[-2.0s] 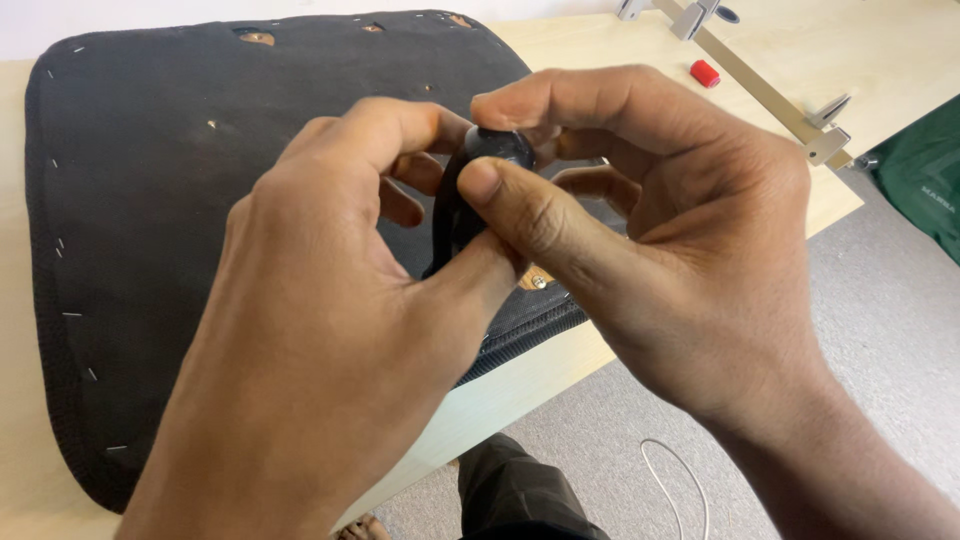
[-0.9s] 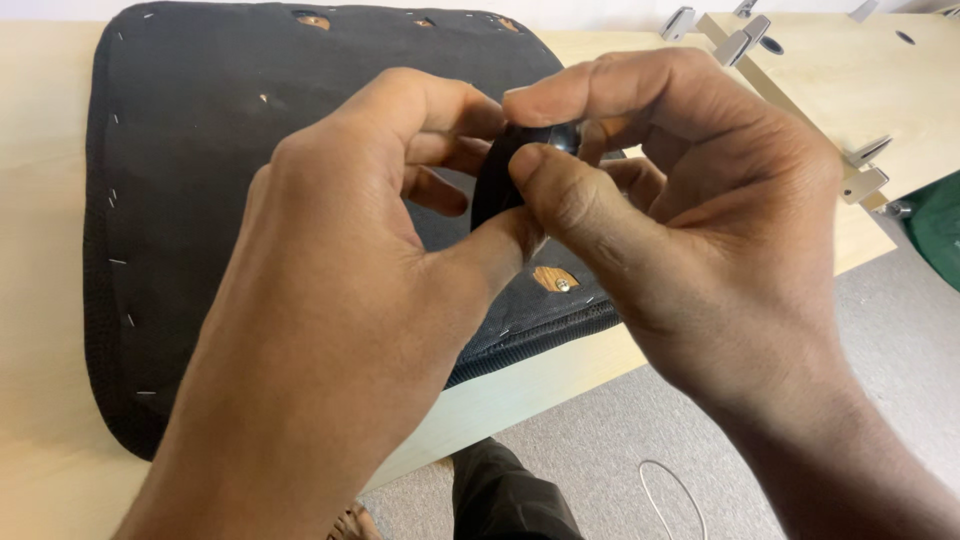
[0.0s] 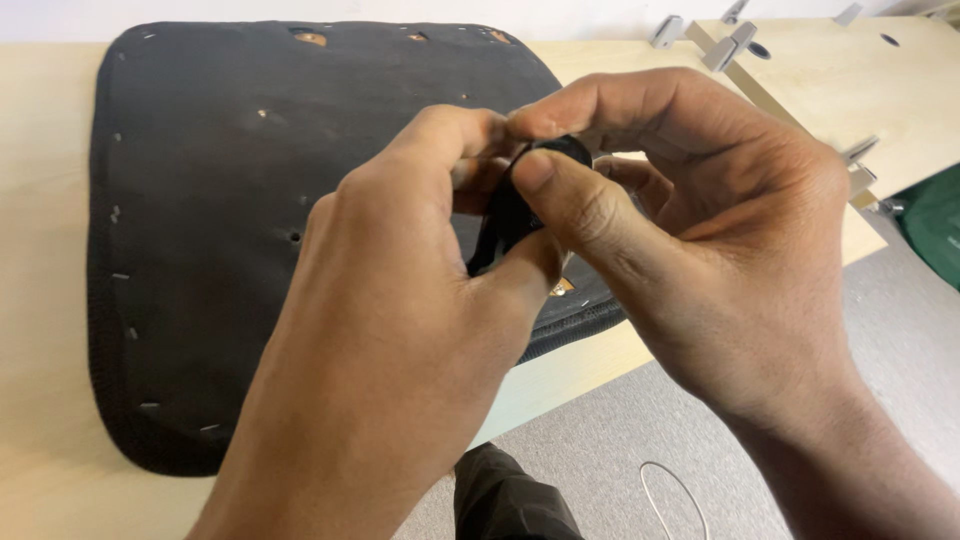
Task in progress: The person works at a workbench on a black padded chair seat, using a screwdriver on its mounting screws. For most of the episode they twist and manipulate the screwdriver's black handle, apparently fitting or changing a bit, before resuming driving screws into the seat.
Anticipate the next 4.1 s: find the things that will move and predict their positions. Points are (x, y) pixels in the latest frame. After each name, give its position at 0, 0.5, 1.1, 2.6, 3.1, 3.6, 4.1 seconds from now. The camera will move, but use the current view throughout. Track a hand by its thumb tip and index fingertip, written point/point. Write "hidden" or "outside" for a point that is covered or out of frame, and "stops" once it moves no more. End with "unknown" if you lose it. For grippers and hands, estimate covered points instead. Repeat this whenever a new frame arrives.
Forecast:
black-handled screwdriver: (510, 210) (494, 202) (485, 204) (502, 201) (507, 192) (491, 196) (499, 182)
left hand: (576, 208)/(529, 162) (568, 214)/(507, 106) (549, 190)/(486, 91) (568, 208)/(512, 164) (553, 211)/(516, 153) (553, 199)/(482, 175) (534, 215)/(495, 106)
right hand: (552, 170)/(537, 131) (549, 151)/(541, 103) (517, 169)/(512, 112) (539, 159)/(527, 111) (557, 147)/(512, 117) (505, 143)/(537, 43) (548, 156)/(539, 98)

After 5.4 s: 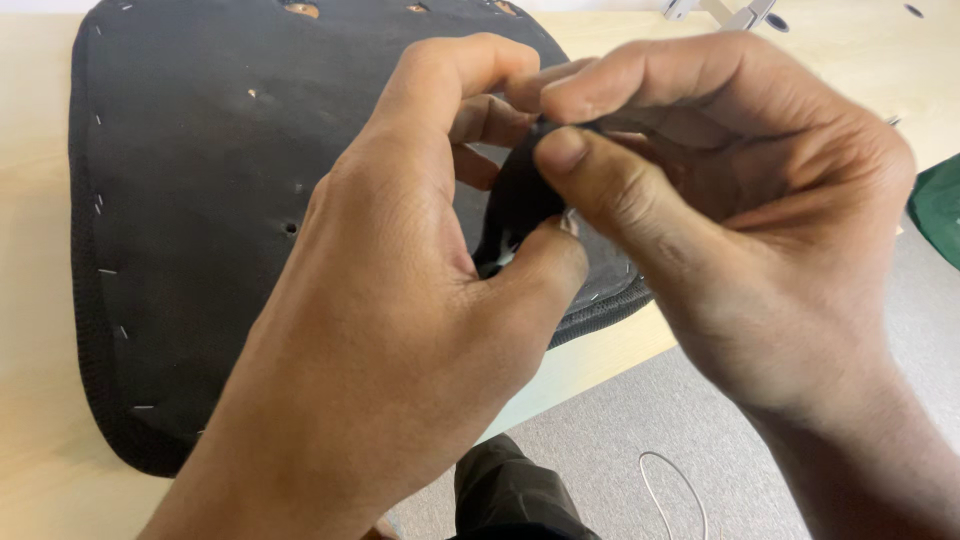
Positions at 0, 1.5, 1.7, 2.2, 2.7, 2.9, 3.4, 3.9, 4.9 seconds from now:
black-handled screwdriver: (523, 198) (485, 179) (491, 179) (485, 181) (493, 163) (495, 142) (521, 158) (528, 170) (529, 182)
left hand: (575, 228)/(532, 78) (554, 182)/(488, 59) (565, 184)/(499, 79) (559, 187)/(479, 104) (552, 170)/(510, 130) (562, 165)/(559, 123) (565, 191)/(567, 166) (570, 202)/(520, 133) (584, 201)/(530, 156)
right hand: (568, 133)/(570, 110) (535, 136)/(544, 103) (537, 133)/(541, 112) (550, 136)/(542, 120) (553, 116)/(541, 108) (556, 127)/(553, 108) (577, 135)/(550, 91) (584, 151)/(560, 90) (580, 152)/(570, 92)

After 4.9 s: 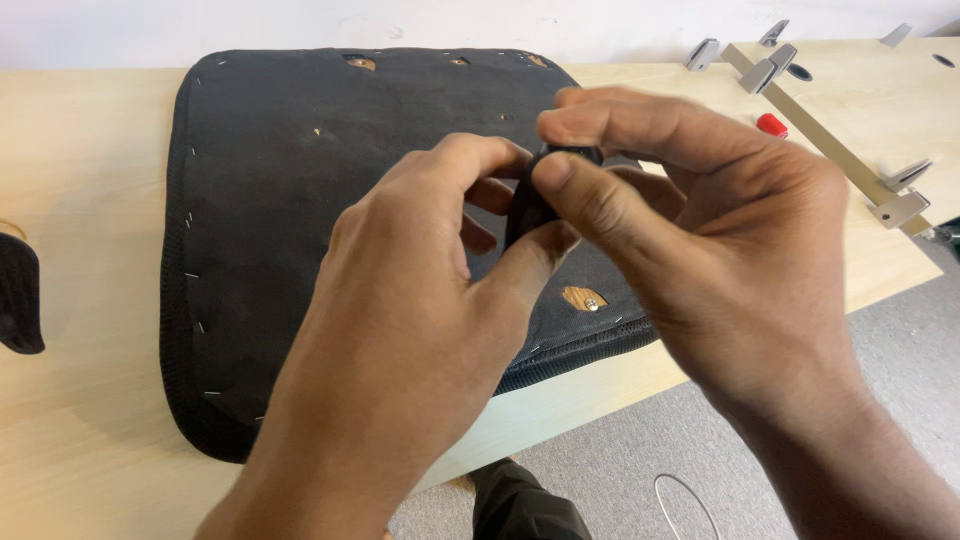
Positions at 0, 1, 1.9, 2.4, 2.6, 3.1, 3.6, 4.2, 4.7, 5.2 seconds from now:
black-handled screwdriver: (530, 207) (522, 209) (518, 219) (531, 212) (509, 246) (508, 226) (533, 213) (541, 211) (527, 228) (520, 231)
left hand: (573, 222)/(533, 186) (570, 227)/(535, 190) (559, 230)/(527, 188) (559, 249)/(532, 204) (568, 264)/(512, 221) (565, 243)/(522, 191) (573, 245)/(534, 180) (553, 238)/(532, 178) (572, 231)/(511, 194) (586, 228)/(532, 187)
right hand: (570, 182)/(561, 135) (573, 189)/(549, 129) (553, 197)/(531, 141) (577, 202)/(560, 151) (530, 210)/(526, 166) (547, 200)/(529, 157) (574, 198)/(557, 117) (596, 190)/(579, 99) (545, 202)/(545, 134) (551, 208)/(540, 150)

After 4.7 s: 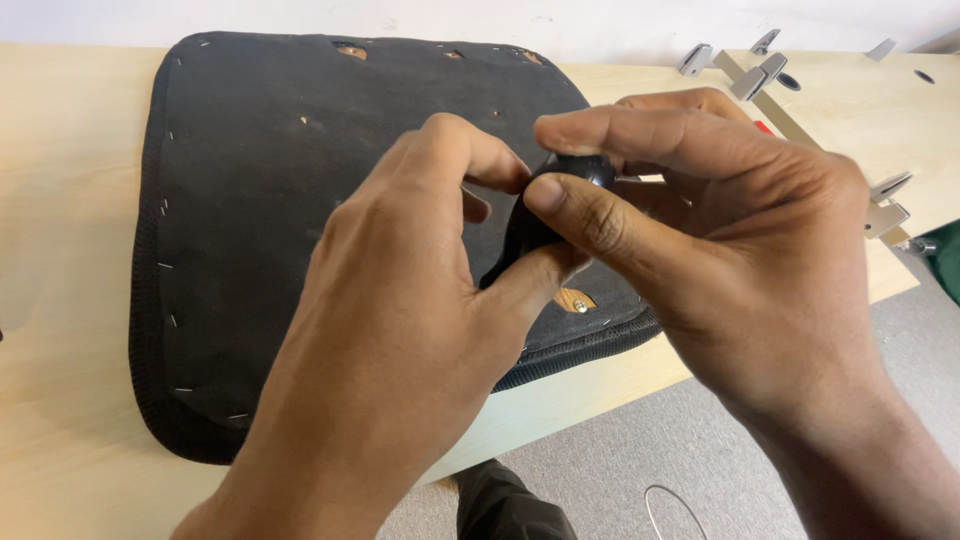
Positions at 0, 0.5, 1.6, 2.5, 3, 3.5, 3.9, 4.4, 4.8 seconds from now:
black-handled screwdriver: (534, 225) (527, 228) (529, 228) (563, 210) (550, 223) (543, 226) (543, 227) (543, 232) (549, 219)
left hand: (580, 230)/(518, 189) (596, 228)/(540, 183) (604, 225)/(553, 184) (594, 247)/(553, 206) (598, 250)/(540, 215) (597, 256)/(543, 220) (596, 253)/(548, 222) (595, 256)/(546, 233) (599, 255)/(539, 220)
right hand: (554, 199)/(556, 128) (561, 205)/(552, 144) (570, 200)/(553, 153) (626, 194)/(610, 119) (597, 198)/(586, 129) (588, 191)/(567, 138) (585, 191)/(562, 156) (585, 197)/(561, 164) (593, 188)/(568, 132)

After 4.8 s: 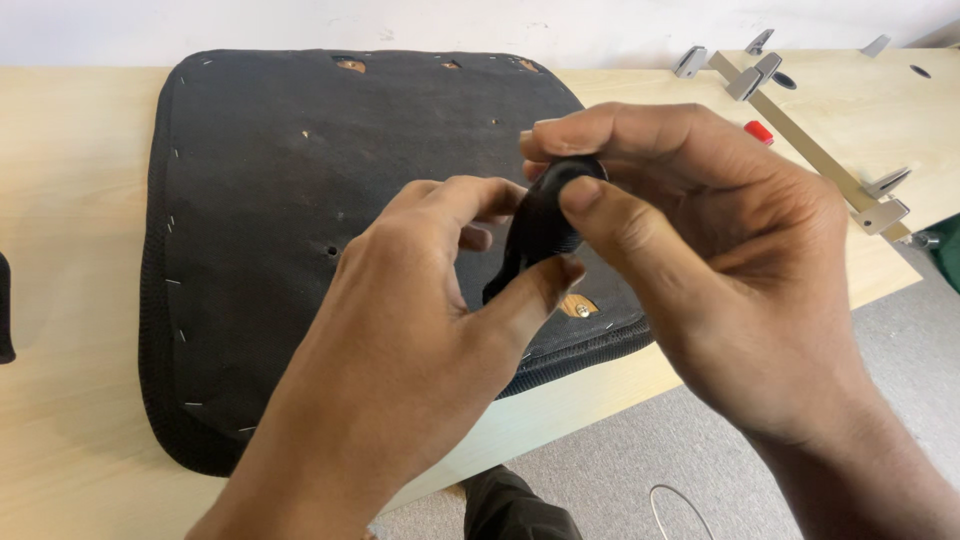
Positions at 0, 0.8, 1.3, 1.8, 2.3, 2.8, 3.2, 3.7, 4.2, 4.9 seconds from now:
black-handled screwdriver: (540, 228) (544, 231) (570, 227) (525, 227) (566, 269) (598, 269) (561, 250) (578, 236) (536, 242) (539, 202)
left hand: (589, 262)/(532, 228) (568, 276)/(543, 251) (589, 283)/(546, 238) (563, 272)/(507, 236) (571, 317)/(525, 309) (593, 311)/(572, 333) (569, 289)/(548, 307) (583, 298)/(560, 289) (581, 285)/(507, 277) (594, 216)/(510, 200)
right hand: (580, 197)/(554, 143) (595, 203)/(554, 158) (641, 202)/(599, 139) (555, 150)/(543, 130) (556, 134)/(507, 124) (595, 132)/(556, 137) (578, 154)/(559, 155) (587, 134)/(576, 155) (553, 151)/(529, 149) (606, 215)/(542, 155)

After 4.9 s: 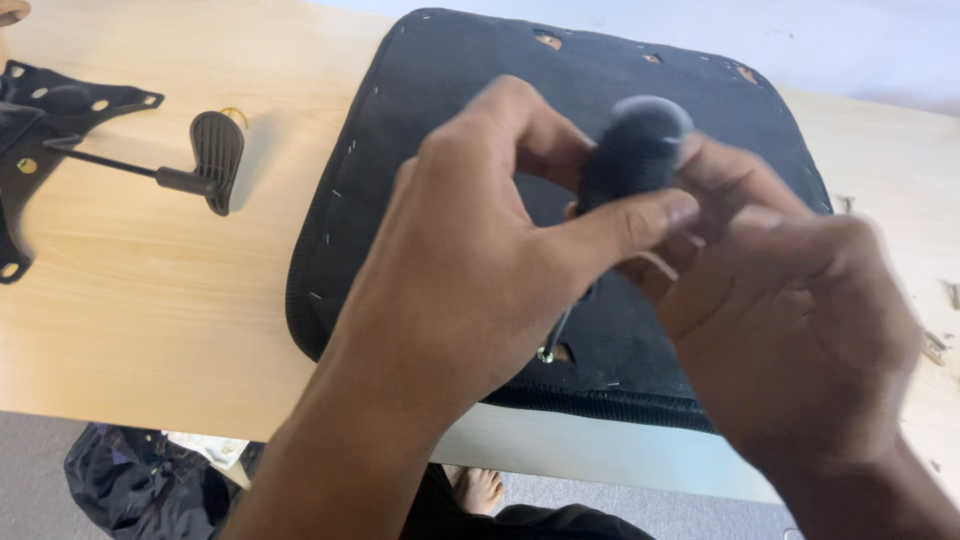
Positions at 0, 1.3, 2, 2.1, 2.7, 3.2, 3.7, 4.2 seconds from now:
black-handled screwdriver: (618, 187) (662, 179) (707, 196) (707, 177) (681, 175) (689, 180) (679, 176) (675, 173)
left hand: (672, 215)/(591, 181) (784, 169)/(670, 96) (771, 221)/(813, 141) (761, 209)/(811, 147) (739, 209)/(732, 148) (778, 189)/(747, 128) (747, 188)/(750, 151) (736, 188)/(734, 156)
right hand: (694, 218)/(645, 136) (650, 266)/(627, 214) (651, 269)/(662, 170) (651, 273)/(666, 162) (676, 252)/(677, 161) (688, 243)/(680, 165) (728, 254)/(715, 168) (720, 253)/(708, 164)

